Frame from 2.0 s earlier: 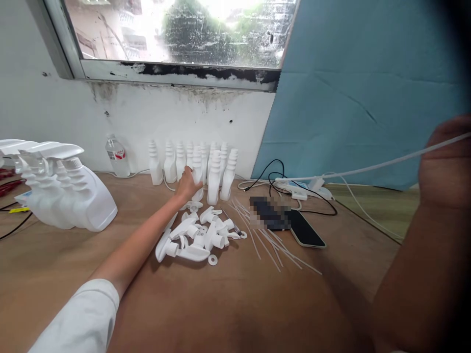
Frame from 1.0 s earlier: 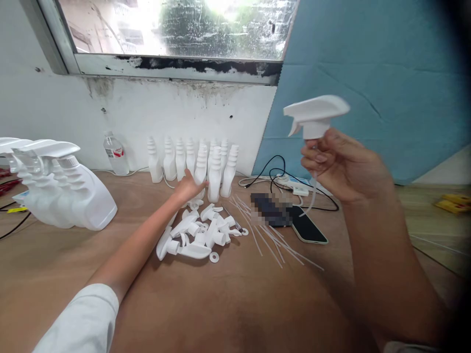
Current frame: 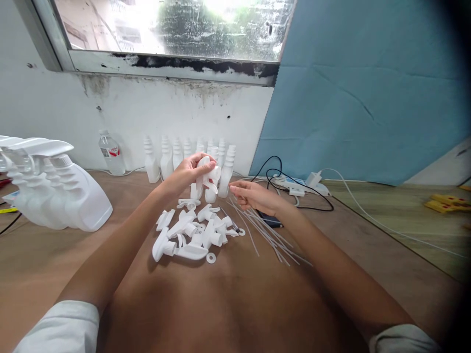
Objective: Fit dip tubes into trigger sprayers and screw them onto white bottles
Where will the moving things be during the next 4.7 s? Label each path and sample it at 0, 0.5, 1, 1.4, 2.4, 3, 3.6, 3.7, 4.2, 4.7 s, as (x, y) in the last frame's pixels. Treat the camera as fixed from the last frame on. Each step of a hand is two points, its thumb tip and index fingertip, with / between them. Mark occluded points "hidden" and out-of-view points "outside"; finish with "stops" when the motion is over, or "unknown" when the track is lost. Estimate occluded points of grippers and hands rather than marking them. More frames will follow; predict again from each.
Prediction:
white trigger sprayer: (209, 172) (196, 174) (198, 178) (204, 183) (210, 188) stops
small screwdriver: (235, 227) (236, 219) (239, 177) (260, 193) (253, 196) (251, 204) (248, 206) (256, 198) (251, 202) (248, 205)
left hand: (217, 164)/(215, 166) (205, 160)/(200, 170) (209, 163)/(202, 173) (214, 168)/(208, 178) (217, 174)/(213, 183) (220, 175)/(212, 185) stops
right hand: (228, 189)/(229, 191) (226, 217)/(226, 211) (240, 181)/(231, 170) (241, 186)/(234, 183) (235, 187)/(234, 195) (236, 198)/(235, 204) (233, 199)/(231, 205) (236, 192)/(236, 200) (233, 197)/(231, 202) (233, 198)/(232, 204)

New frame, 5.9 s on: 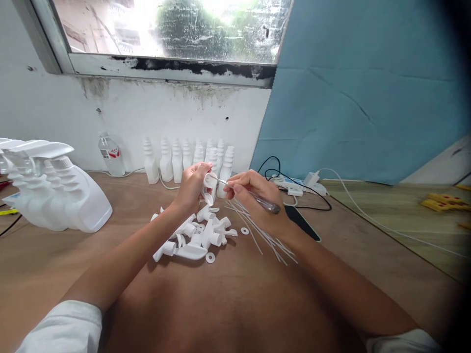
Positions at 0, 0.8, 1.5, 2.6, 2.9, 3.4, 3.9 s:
white trigger sprayer: (209, 185) (209, 185) (207, 187) (205, 189) (208, 193) (207, 194) (203, 201)
small screwdriver: (254, 197) (240, 210) (243, 204) (245, 207) (256, 197) (240, 188) (241, 200)
left hand: (213, 164)/(208, 175) (210, 163)/(207, 174) (209, 168)/(204, 175) (211, 171)/(203, 180) (216, 175)/(208, 185) (212, 179)/(208, 187) (216, 196)/(206, 199)
right hand: (236, 187)/(233, 194) (230, 199)/(227, 206) (230, 197)/(228, 200) (231, 200)/(228, 203) (236, 190)/(238, 199) (232, 185)/(234, 191) (229, 205)/(230, 206)

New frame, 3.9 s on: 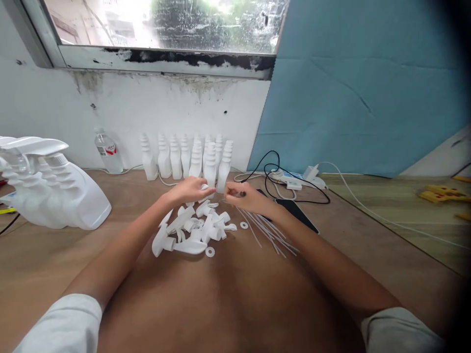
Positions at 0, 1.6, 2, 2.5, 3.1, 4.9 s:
white trigger sprayer: (202, 196) (187, 200) stops
small screwdriver: (240, 194) (234, 220) stops
white plastic bottle: (84, 197) hidden (228, 234) (232, 222) (242, 213) (181, 170)
white trigger sprayer: (46, 147) hidden hidden (265, 123) hidden hidden
right hand: (228, 199)/(229, 201) (231, 196)/(227, 198) (237, 205)/(222, 183) (267, 151)/(259, 156) (319, 128)/(269, 145) unknown

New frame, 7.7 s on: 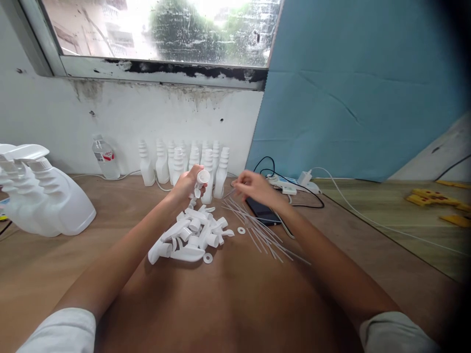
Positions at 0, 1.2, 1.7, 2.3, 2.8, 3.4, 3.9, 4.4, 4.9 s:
small screwdriver: (243, 180) (243, 187) (245, 183) (238, 184) (243, 189) (229, 200) (242, 186) (249, 182) (245, 184)
white trigger sprayer: (202, 180) (207, 187) (206, 185) (201, 181) (201, 184) (203, 182) (202, 184) (202, 182) (209, 192)
white ring gasket: hidden (210, 183) (209, 182) (202, 177) (203, 180) (204, 179) (205, 180) (203, 179) (217, 210)
left hand: (206, 167)/(204, 179) (213, 176)/(210, 187) (211, 173)/(207, 186) (207, 167)/(205, 180) (210, 170)/(205, 183) (207, 170)/(205, 182) (209, 169)/(207, 181) (209, 166)/(208, 179) (217, 183)/(211, 193)
right hand: (234, 188)/(241, 188) (238, 192)/(231, 187) (238, 183)/(243, 184) (237, 188)/(240, 188) (239, 192)/(242, 194) (226, 201)/(227, 207) (238, 188)/(242, 189) (247, 185)/(255, 186) (240, 179)/(249, 180)

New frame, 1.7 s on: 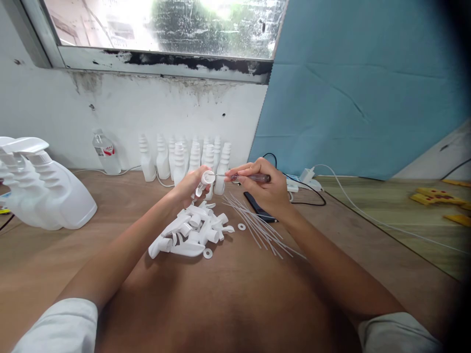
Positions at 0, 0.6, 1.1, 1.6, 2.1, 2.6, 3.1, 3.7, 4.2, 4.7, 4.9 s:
small screwdriver: (247, 177) (238, 179) (244, 184) (230, 195) (243, 181) (251, 176) (246, 179) (234, 213) (234, 217) (236, 221) (236, 221)
white trigger sprayer: (206, 180) (201, 176) (202, 179) (203, 178) (203, 179) (202, 177) (210, 187) (193, 202) (189, 203) (185, 202) (185, 202)
white ring gasket: (209, 176) (203, 172) (204, 175) (205, 173) (205, 175) (203, 173) (217, 205) (192, 295) stops
left hand: (212, 168)/(207, 181) (208, 162)/(205, 175) (211, 165)/(206, 178) (208, 165)/(205, 177) (210, 164)/(207, 176) (210, 161)/(209, 174) (218, 179)/(212, 188) (202, 206)/(194, 204) (192, 203)/(185, 202) (78, 194)/(49, 184) (78, 191)/(58, 181)
right hand: (239, 177)/(245, 179) (238, 183)/(241, 183) (240, 187)/(243, 189) (227, 197)/(227, 203) (239, 183)/(243, 184) (249, 180)/(256, 181) (241, 174)/(250, 175) (238, 221)/(232, 224) (237, 235)/(231, 228) (240, 214)/(233, 211) (244, 211)/(237, 209)

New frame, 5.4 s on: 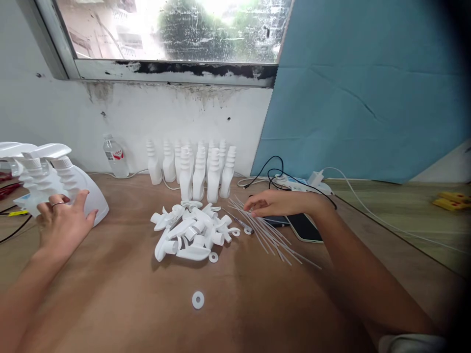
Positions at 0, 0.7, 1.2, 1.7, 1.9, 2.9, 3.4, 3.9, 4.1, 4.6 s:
white plastic bottle: (85, 195) (81, 197) (93, 190) (196, 187) (221, 185) (223, 211) (152, 162) (166, 175) stops
white trigger sprayer with dip tube: (52, 151) (49, 153) (77, 134) (253, 139) (277, 128) (301, 132) (370, 114) (427, 99) (446, 94) (426, 90)
left hand: (97, 206)/(86, 195) (93, 211)/(76, 197) (106, 206)/(94, 195) (179, 205)/(183, 197) (207, 202)/(207, 182) (219, 196)/(224, 185) (146, 155)/(151, 152) (168, 181)/(158, 171) (169, 184)/(159, 174) (176, 185)/(164, 181)
right hand: (252, 215)/(245, 213) (249, 219)/(243, 217) (239, 217)/(232, 216) (236, 157)/(220, 150) (267, 140)/(260, 140) (272, 146)/(250, 128) unknown

